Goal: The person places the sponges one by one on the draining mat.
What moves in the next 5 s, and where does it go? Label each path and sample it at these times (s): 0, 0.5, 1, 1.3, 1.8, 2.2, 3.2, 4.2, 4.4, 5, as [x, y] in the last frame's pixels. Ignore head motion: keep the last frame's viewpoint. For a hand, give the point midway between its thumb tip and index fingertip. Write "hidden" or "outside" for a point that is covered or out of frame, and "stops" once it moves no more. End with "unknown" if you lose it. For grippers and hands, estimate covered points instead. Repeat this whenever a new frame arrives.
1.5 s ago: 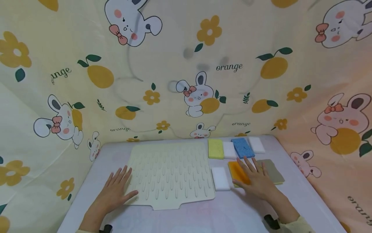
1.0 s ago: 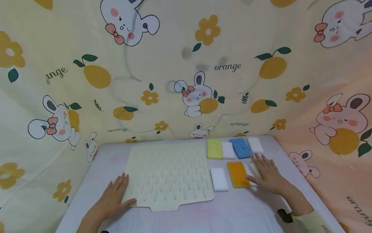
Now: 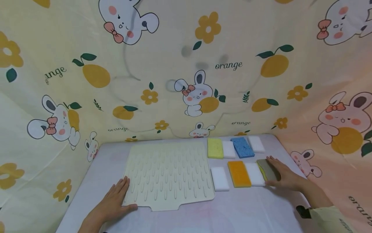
gray and yellow scouring sponge: [270, 171] [269, 171] [270, 171] [270, 168] [257, 161] [244, 159] [209, 156] [181, 153] [175, 153] [161, 153]
right hand: [268, 169] [269, 171] [270, 171] [271, 168] [258, 161] [245, 158] [211, 155] [183, 152] [178, 152] [164, 151]

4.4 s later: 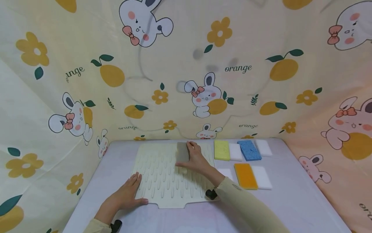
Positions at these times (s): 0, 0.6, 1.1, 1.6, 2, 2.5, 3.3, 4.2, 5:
gray and yellow scouring sponge: [183, 153] [169, 152] [161, 152] [156, 152] [154, 152] stops
right hand: [185, 152] [172, 150] [164, 150] [160, 150] [158, 150] [157, 149] [156, 149] [174, 151] [196, 158]

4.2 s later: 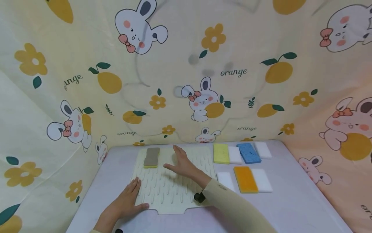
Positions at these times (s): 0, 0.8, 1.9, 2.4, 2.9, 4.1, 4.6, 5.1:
white sponge: [262, 180] [262, 180] [262, 180] [262, 180] [262, 180] [261, 180] [261, 178] [250, 174]
right hand: [173, 155] [194, 162] [235, 170] [249, 173] [258, 174] [263, 181] [265, 177] [253, 174]

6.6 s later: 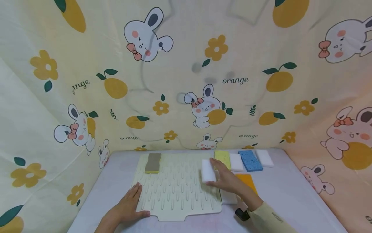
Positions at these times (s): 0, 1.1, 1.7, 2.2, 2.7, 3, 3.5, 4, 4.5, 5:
white sponge: [208, 171] [184, 165] [176, 164] [171, 163] stops
right hand: [211, 171] [187, 165] [180, 163] [174, 162] [172, 162] [172, 161] [174, 161] [177, 166] [183, 168] [195, 168]

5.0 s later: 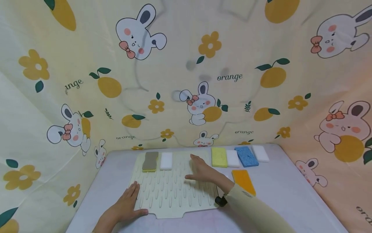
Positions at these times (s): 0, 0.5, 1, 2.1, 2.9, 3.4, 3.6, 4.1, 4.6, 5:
right hand: [192, 165] [205, 163] [220, 161] [253, 154] [260, 150] [261, 149] [263, 151] [265, 154] [265, 154] [263, 151]

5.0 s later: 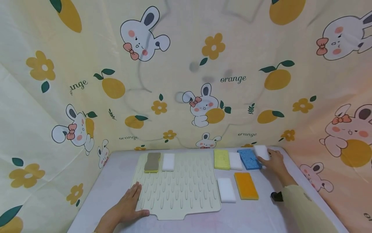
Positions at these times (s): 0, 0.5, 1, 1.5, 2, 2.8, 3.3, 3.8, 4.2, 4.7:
white sponge: [262, 153] [255, 153] [243, 154] [231, 156] [220, 156] [199, 158] [191, 158] [186, 158] stops
right hand: [266, 154] [259, 155] [247, 155] [236, 156] [224, 156] [203, 159] [195, 159] [190, 158] [188, 159] [187, 159]

